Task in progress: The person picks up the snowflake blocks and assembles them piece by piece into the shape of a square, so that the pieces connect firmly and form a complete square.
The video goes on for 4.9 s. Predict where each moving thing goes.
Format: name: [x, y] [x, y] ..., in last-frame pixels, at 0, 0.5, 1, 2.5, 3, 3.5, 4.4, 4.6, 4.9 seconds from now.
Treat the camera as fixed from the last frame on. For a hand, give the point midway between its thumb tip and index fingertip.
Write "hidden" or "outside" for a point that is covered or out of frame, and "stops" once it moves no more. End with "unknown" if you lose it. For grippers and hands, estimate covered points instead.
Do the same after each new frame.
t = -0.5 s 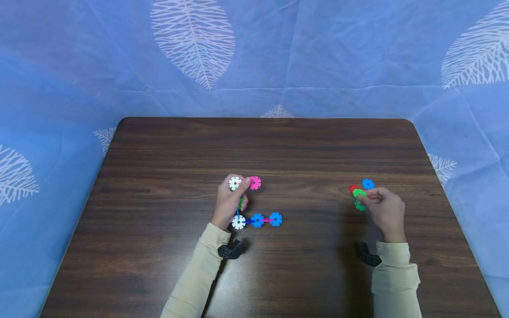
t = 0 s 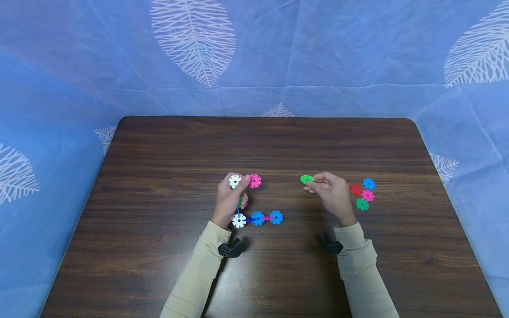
light green snowflake block: [307, 179] [272, 183] [265, 182] [265, 182] [265, 185] [260, 184] stops
right hand: [315, 183] [280, 186] [271, 185] [285, 182] [323, 183] [375, 188] [369, 208] stops

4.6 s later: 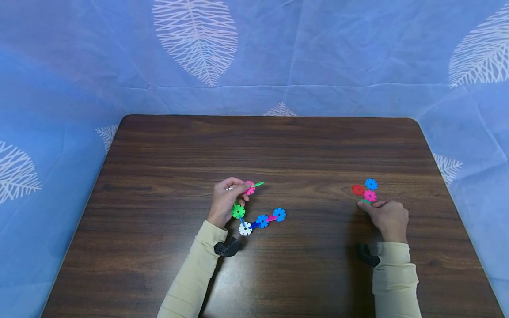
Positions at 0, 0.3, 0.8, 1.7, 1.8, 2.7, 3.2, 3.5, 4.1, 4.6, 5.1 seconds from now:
multicolored snowflake block assembly: [239, 211] [239, 212] [240, 213] [242, 213] [241, 214] [242, 214] [243, 215] [245, 215] [246, 216] [255, 221] [261, 224]
emerald green snowflake block: [365, 202] [366, 204] [370, 209] [305, 187] [297, 186] [273, 185] [272, 185] [273, 184] [272, 184] [274, 183] [267, 179]
left hand: [254, 186] [254, 186] [256, 186] [258, 188] [259, 188] [259, 188] [260, 189] [261, 189] [261, 190] [269, 187] [266, 187]
right hand: [372, 208] [372, 209] [378, 211] [313, 185] [305, 183] [281, 181] [280, 182] [280, 181] [279, 181] [280, 180] [298, 166]

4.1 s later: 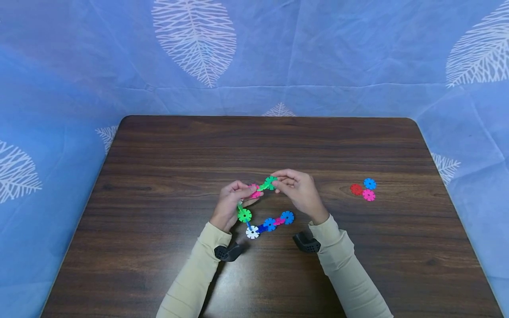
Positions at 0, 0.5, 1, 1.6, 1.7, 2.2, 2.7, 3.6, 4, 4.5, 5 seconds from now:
multicolored snowflake block assembly: [245, 216] [253, 220] [259, 223] [259, 221] [259, 219] [257, 217] [257, 214] [256, 213] [257, 213] stops
light green snowflake block: [263, 187] [265, 189] [259, 188] [246, 188] [244, 186] hidden hidden hidden hidden hidden hidden
emerald green snowflake block: [270, 183] [272, 182] [265, 178] [247, 178] [244, 176] [237, 179] [234, 178] [235, 177] [236, 176] stops
pink snowflake block: [369, 194] [369, 194] [369, 194] [369, 194] [369, 194] [369, 194] [369, 194] [371, 196] [376, 199] [365, 190] [321, 176]
left hand: [259, 190] [268, 187] [265, 186] [256, 183] [252, 182] [246, 180] [243, 179] [242, 177] [244, 178] stops
right hand: [278, 180] [278, 179] [296, 165] [365, 171] [373, 173] [391, 186] [381, 196] [380, 199] [387, 201] [375, 189] [330, 174]

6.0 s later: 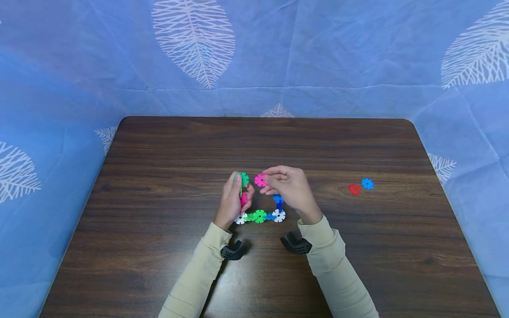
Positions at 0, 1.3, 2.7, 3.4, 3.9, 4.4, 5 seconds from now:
emerald green snowflake block: [243, 179] [245, 181] [232, 185] stops
pink snowflake block: [261, 180] [254, 183] [248, 186] stops
right hand: [269, 176] [262, 180] [350, 175] [376, 182] [378, 183] [386, 184] [377, 174]

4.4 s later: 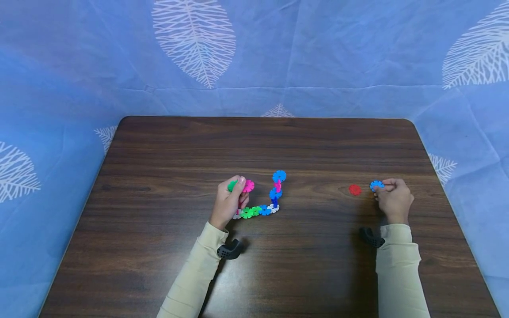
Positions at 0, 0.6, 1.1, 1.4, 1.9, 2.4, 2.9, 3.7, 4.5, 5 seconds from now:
blue snowflake block: [376, 185] [368, 176] [333, 173] [298, 175] [266, 185] [263, 186] [262, 187] [256, 184] stops
right hand: [387, 184] [378, 175] [343, 173] [309, 175] [277, 184] [273, 185] [272, 187] [290, 178] [367, 188] [363, 189]

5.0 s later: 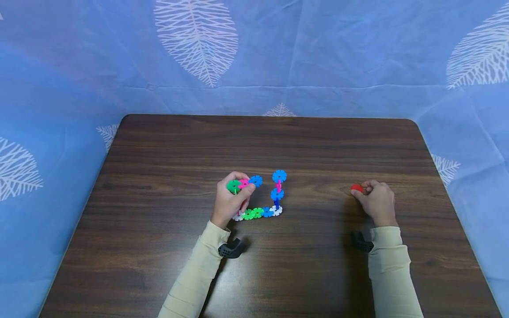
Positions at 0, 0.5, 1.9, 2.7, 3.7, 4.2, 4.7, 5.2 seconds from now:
red snowflake block: [357, 188] [360, 190] [357, 189] [301, 182] [272, 182] [271, 183] [270, 185] [264, 184]
right hand: [365, 190] [367, 192] [367, 187] [310, 179] [281, 178] [279, 180] [277, 182] [293, 171]

